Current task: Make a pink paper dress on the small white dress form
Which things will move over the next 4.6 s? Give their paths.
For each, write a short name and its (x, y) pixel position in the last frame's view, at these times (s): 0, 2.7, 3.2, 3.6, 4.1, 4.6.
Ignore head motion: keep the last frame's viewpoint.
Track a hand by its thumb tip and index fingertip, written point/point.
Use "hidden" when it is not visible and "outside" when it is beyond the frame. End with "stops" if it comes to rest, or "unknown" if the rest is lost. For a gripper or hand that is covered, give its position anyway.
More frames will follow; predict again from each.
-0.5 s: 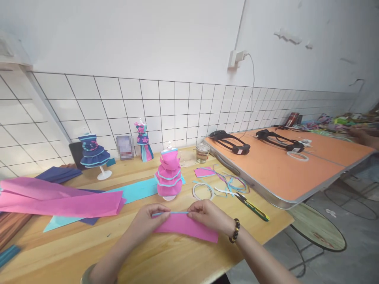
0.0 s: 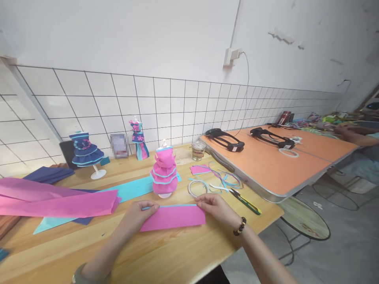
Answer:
left hand: (160, 204)/(159, 210) (158, 205)/(155, 201) (158, 205)/(155, 201) (157, 206)/(154, 201) (158, 207)/(160, 200) (155, 204)/(157, 197)

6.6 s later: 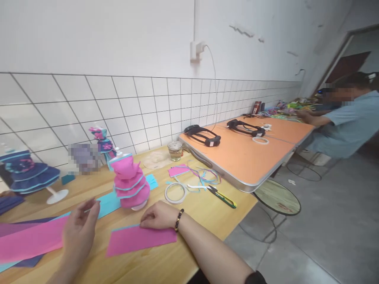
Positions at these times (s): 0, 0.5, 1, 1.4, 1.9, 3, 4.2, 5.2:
left hand: (100, 201)/(96, 198) (132, 181)/(108, 158) (122, 175)/(108, 154) (122, 176)/(109, 155) (124, 174)/(110, 155) (118, 167)/(111, 153) (116, 169)/(112, 152) (120, 169)/(117, 154)
right hand: (141, 226)/(141, 225) (143, 219)/(147, 226) (144, 209)/(146, 213) (147, 198)/(153, 213) (146, 199)/(152, 214) (146, 198)/(153, 212) (140, 171)/(142, 160) (141, 169)/(143, 161)

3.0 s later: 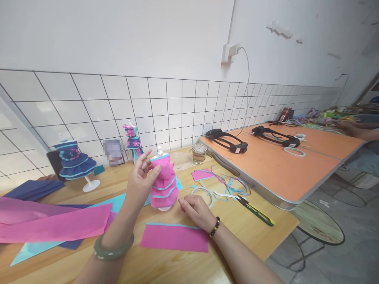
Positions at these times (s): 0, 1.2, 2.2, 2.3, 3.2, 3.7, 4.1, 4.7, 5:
left hand: (161, 165)/(151, 150) (160, 167)/(152, 149) (164, 168)/(157, 152) (164, 168)/(156, 151) (164, 169)/(154, 151) (163, 168)/(153, 150) (167, 176)/(174, 172) (136, 165)/(143, 171) (138, 170)/(138, 162)
right hand: (180, 200)/(184, 215) (178, 171)/(177, 161) (179, 170)/(178, 161) (179, 170)/(178, 162) (174, 177)/(172, 173) (178, 173)/(180, 172) (177, 181)/(174, 176) (181, 176)/(180, 173) (180, 176)/(180, 170)

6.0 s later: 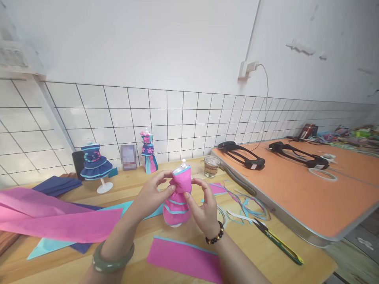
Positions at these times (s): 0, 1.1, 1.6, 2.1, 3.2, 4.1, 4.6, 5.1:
pink tiered paper dress on white form: (179, 195) (183, 200) (185, 202) (185, 202) (181, 196) (179, 196) (180, 197) (180, 199)
left hand: (176, 185)/(179, 176) (183, 188)/(185, 180) (184, 188)/(185, 185) (182, 186)/(183, 184) (187, 188)/(183, 184) (177, 187)/(180, 178) (181, 194)/(181, 175) (182, 194)/(183, 182)
right hand: (188, 193)/(193, 181) (189, 191)/(196, 176) (189, 193)/(198, 174) (189, 192)/(198, 174) (193, 194)/(195, 174) (193, 185)/(197, 171) (194, 184)/(197, 171) (197, 182)/(198, 171)

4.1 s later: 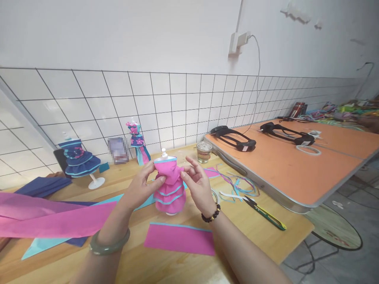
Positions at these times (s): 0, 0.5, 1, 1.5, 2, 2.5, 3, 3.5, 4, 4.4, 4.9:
pink tiered paper dress on white form: (169, 185) (169, 186) (170, 188) (169, 189) (171, 191) (172, 191) (171, 195) (172, 192) (168, 188) (171, 188) (172, 188)
left hand: (166, 176)/(169, 167) (170, 183)/(170, 163) (171, 183)/(172, 170) (172, 184)/(174, 173) (173, 187)/(176, 176) (174, 184)/(177, 177) (172, 181)/(176, 173) (173, 183)/(176, 174) (171, 178)/(172, 171) (174, 182)/(176, 170) (165, 173)/(173, 162)
right hand: (182, 172)/(186, 158) (183, 171)/(186, 158) (186, 169)/(188, 158) (183, 173)/(185, 159) (183, 173)/(184, 160) (181, 172)/(184, 159) (180, 170)/(184, 160) (182, 171)/(184, 160) (185, 176)/(189, 166) (179, 181)/(185, 167) (179, 179)/(186, 166)

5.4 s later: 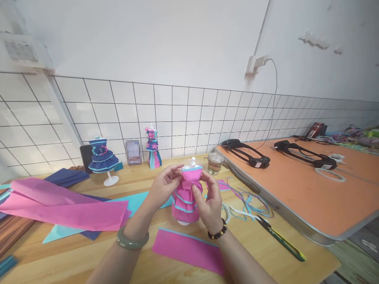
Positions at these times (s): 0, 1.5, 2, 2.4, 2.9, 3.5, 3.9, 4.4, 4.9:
left hand: (185, 177)/(185, 166) (186, 176)/(180, 161) (185, 183)/(182, 186) (190, 184)/(189, 183) (190, 184)/(186, 174) (184, 179)/(178, 167) (181, 179)/(177, 166) (184, 183)/(182, 169) (186, 185)/(185, 170)
right hand: (195, 186)/(201, 174) (192, 188)/(202, 173) (196, 186)/(205, 172) (196, 187)/(205, 173) (195, 187)/(204, 171) (198, 186)/(206, 168) (193, 190)/(202, 170) stops

